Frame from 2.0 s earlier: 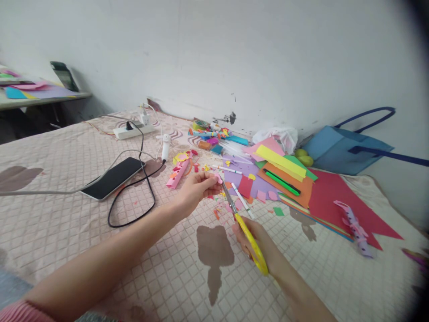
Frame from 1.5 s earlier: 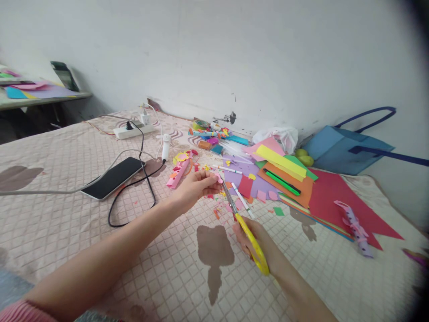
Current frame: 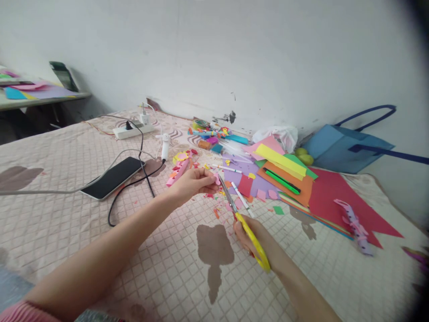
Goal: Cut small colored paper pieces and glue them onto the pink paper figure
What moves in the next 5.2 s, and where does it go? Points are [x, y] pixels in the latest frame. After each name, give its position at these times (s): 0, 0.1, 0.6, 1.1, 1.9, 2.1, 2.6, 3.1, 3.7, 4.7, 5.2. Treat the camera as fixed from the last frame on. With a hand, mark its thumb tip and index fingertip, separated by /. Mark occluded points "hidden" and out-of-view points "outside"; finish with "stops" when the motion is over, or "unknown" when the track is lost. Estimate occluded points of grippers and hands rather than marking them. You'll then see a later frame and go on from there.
yellow and red scissors: [238, 216] [238, 216] [237, 217] [238, 218] [239, 217] [239, 217] [240, 217] [240, 217] [240, 216] [247, 208] [253, 206]
small pink paper piece: [217, 180] [217, 181] [218, 184] [218, 186] [218, 186] [217, 185] [217, 184] [216, 184] [215, 183] [217, 183] [223, 192]
left hand: [219, 179]/[214, 181] [220, 179]/[214, 182] [221, 183]/[216, 186] [221, 184]/[216, 186] [221, 185]/[216, 188] [220, 184]/[216, 187] [220, 184]/[216, 187] [219, 184]/[216, 186] [220, 182]/[215, 185] [220, 183]/[215, 186] [226, 192]/[221, 194]
right hand: [229, 222]/[239, 235] [230, 221]/[241, 234] [230, 222]/[241, 236] [234, 224]/[238, 239] [233, 222]/[241, 238] [231, 223]/[242, 238] [231, 225]/[240, 235] [231, 226]/[242, 235] [230, 226]/[242, 236] [240, 214]/[246, 225] [244, 213]/[251, 220]

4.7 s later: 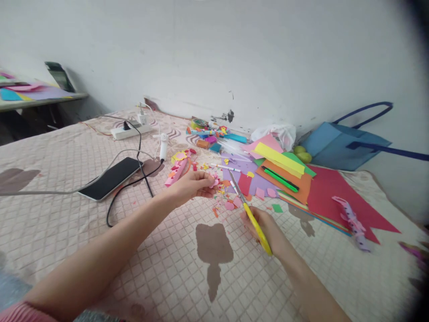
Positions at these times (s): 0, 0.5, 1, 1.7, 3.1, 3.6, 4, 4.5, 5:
yellow and red scissors: [246, 207] [252, 205] [254, 200] stops
small pink paper piece: [215, 182] [222, 191] [232, 207] [235, 211] [235, 210] [236, 213] [237, 214] [236, 212] [237, 216]
left hand: [219, 182]/[213, 185] [224, 190]/[219, 193] [234, 207]/[228, 208] [240, 213]/[233, 210] [240, 212]/[232, 217] [239, 214]/[234, 219] [242, 216]/[233, 220] [241, 213]/[233, 218] [242, 219]/[234, 222]
right hand: [239, 213]/[245, 224] [243, 211]/[250, 218] [236, 213]/[238, 208] stops

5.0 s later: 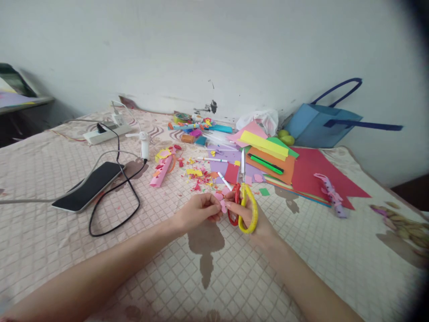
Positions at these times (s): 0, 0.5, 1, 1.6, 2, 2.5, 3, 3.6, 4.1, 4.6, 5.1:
yellow and red scissors: [242, 189] [242, 188] [238, 190] [231, 194] [244, 189] stops
small pink paper piece: [223, 206] [222, 202] [220, 203] [208, 183] [218, 198] [218, 196] [221, 201] [221, 206] stops
left hand: [227, 208]/[221, 211] [224, 202]/[218, 206] [225, 203]/[219, 207] [210, 181]/[207, 187] [222, 198]/[216, 201] [220, 194]/[216, 200] [222, 197]/[218, 204] [225, 207]/[220, 211] stops
right hand: [225, 203]/[227, 199] [226, 200]/[227, 200] [222, 205]/[224, 203] [226, 198]/[224, 211] [225, 203]/[226, 198] stops

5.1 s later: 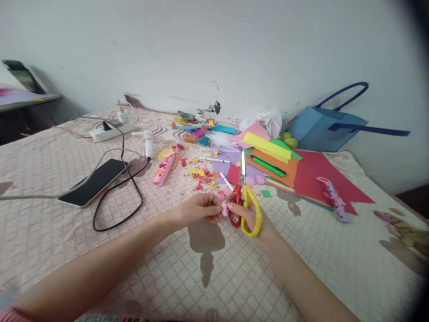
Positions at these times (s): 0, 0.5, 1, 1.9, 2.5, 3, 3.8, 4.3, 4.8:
yellow and red scissors: [243, 191] [250, 186] [242, 191] [242, 191] [226, 203] [226, 204] [233, 198] [228, 205] [227, 205]
small pink paper piece: [225, 208] [220, 203] [224, 211] [223, 204] [206, 173] [204, 173] [211, 184] [206, 176] [206, 176]
left hand: [227, 209]/[223, 214] [223, 202]/[218, 208] [226, 211]/[222, 216] [226, 204]/[220, 209] [207, 174]/[203, 179] [205, 172]/[201, 177] [213, 182]/[208, 187] [207, 175]/[203, 179] [207, 175]/[204, 180]
right hand: [227, 202]/[229, 200] [233, 198]/[235, 196] [226, 207]/[228, 202] [228, 199]/[229, 204] [222, 208]/[228, 220] [220, 215]/[231, 223] [228, 205]/[230, 216] [221, 216]/[230, 221] [222, 212]/[234, 222]

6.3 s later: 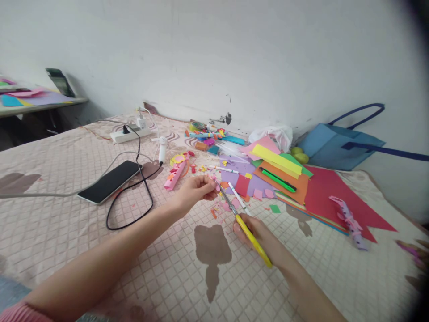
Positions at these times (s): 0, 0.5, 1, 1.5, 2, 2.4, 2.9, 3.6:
left hand: [219, 184]/[215, 190] [219, 183]/[215, 189] [220, 186]/[216, 190] [220, 186]/[216, 190] [221, 185]/[216, 189] [221, 186]/[216, 190] [215, 178]/[213, 181] [216, 181]/[211, 182]

